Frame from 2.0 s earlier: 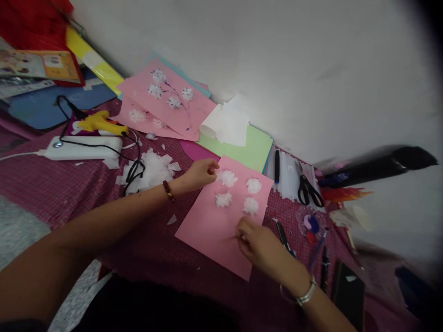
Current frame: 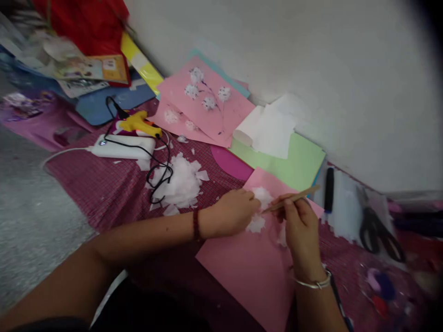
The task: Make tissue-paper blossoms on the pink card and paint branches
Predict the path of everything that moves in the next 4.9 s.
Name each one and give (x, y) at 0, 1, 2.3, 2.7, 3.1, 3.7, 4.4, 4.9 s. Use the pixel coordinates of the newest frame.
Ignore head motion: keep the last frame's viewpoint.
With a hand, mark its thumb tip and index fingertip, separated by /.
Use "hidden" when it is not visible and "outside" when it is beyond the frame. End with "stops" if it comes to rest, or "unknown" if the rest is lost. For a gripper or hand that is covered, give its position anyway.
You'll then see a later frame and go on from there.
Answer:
wooden craft stick: (291, 199) (297, 200) (284, 193) (279, 192) (279, 193) (293, 195) stops
left hand: (250, 212)/(253, 214) (233, 190)/(234, 193) (244, 212)/(268, 198) (246, 213)/(267, 200) (245, 212)/(266, 201) (246, 202)/(261, 190) (192, 177)/(198, 178) (202, 178)/(201, 176)
right hand: (284, 199)/(278, 200) (295, 199)/(288, 200) (277, 194)/(271, 196) (274, 195)/(269, 197) (273, 195)/(269, 199) (291, 192)/(284, 193) (285, 196)/(279, 196) (287, 197)/(280, 196)

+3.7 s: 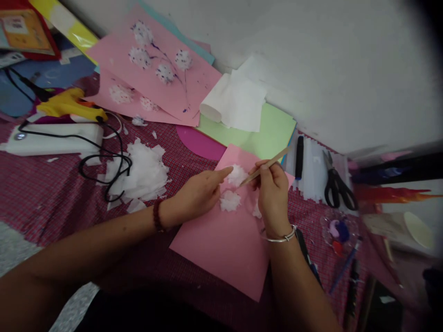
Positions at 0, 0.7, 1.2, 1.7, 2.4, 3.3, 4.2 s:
wooden craft stick: (263, 168) (262, 168) (262, 169) (262, 170) (251, 172) stops
small white tissue square: hidden hidden (164, 163) (197, 183) (221, 174) (224, 186) (226, 193)
left hand: (217, 183)/(231, 168) (154, 166)/(162, 166) (161, 165)/(159, 163) (190, 182)/(193, 184) (210, 175)/(211, 180) (217, 189)/(216, 195) (223, 197)/(220, 203)
right hand: (262, 165)/(255, 167) (254, 170)/(249, 171) (256, 170)/(250, 171) (257, 170)/(251, 171) (249, 172)/(241, 174) stops

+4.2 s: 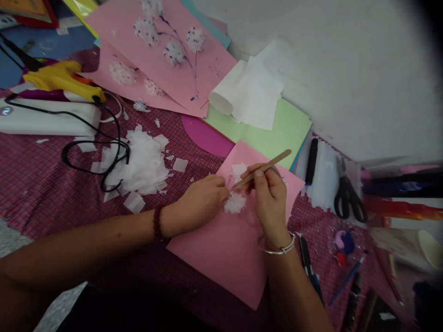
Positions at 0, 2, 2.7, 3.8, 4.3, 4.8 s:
wooden craft stick: (261, 171) (312, 174) (303, 172) (275, 177) (262, 178) (263, 180)
small white tissue square: (179, 165) (179, 165) (181, 167) (236, 170) (232, 174) (234, 193)
left hand: (227, 197)/(223, 203) (206, 201)/(196, 202) (184, 161)/(184, 164) (223, 175)/(224, 180) (219, 173)/(222, 178) (225, 196)/(226, 202)
right hand: (260, 170)/(250, 172) (304, 176)/(297, 175) (291, 171)/(281, 173) (267, 179)/(258, 182) (258, 179)/(248, 182) (257, 180)/(249, 184)

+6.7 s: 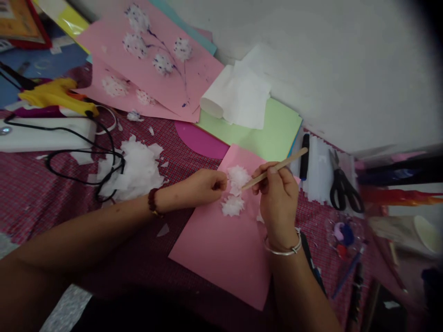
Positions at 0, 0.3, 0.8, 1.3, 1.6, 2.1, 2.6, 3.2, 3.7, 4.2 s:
wooden craft stick: (274, 169) (285, 169) (291, 170) (283, 189) (273, 189) (264, 189) (285, 190) (275, 235) (252, 257) (248, 256)
left hand: (216, 190)/(221, 194) (223, 187)/(229, 187) (238, 209)/(240, 209) (231, 216)/(236, 212) (230, 215)/(240, 211) (228, 188)/(227, 191) (226, 190)/(230, 192) (223, 180)/(225, 181) (160, 284)/(156, 282) (140, 285)/(153, 283)
right hand: (272, 167)/(262, 170) (277, 168)/(269, 171) (284, 169)/(282, 170) (276, 188)/(274, 188) (265, 190)/(261, 191) (255, 192)/(252, 193) (275, 189)/(272, 190) (274, 238)/(264, 234) (249, 263)/(242, 254) (248, 262)/(238, 252)

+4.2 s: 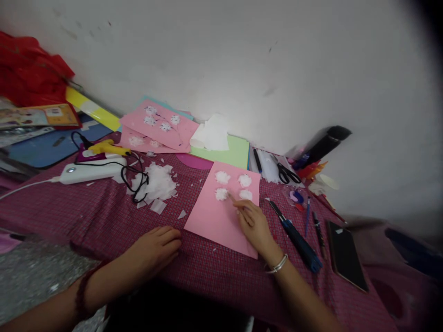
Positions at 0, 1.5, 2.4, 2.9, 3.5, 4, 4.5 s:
small white tissue square: (158, 207) (158, 207) (193, 187) (210, 184) (211, 189) (214, 187) (220, 193)
left hand: (175, 250)/(182, 252) (160, 222)/(162, 223) (198, 192)/(194, 189) (210, 184)/(208, 186) (210, 189)/(212, 190) (206, 188)/(208, 189) (213, 196)/(216, 198)

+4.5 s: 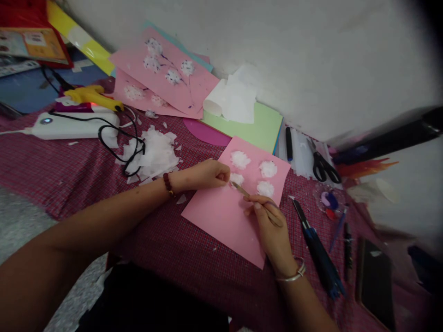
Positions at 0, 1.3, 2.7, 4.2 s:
wooden craft stick: (256, 203) (245, 215) (256, 211) (266, 203)
left hand: (222, 183)/(226, 186) (227, 173)/(226, 177) (151, 175)/(150, 180) (228, 217)/(218, 214)
right hand: (256, 203)/(248, 200) (245, 222)/(235, 215) (259, 212)/(253, 215) (264, 201)/(261, 204)

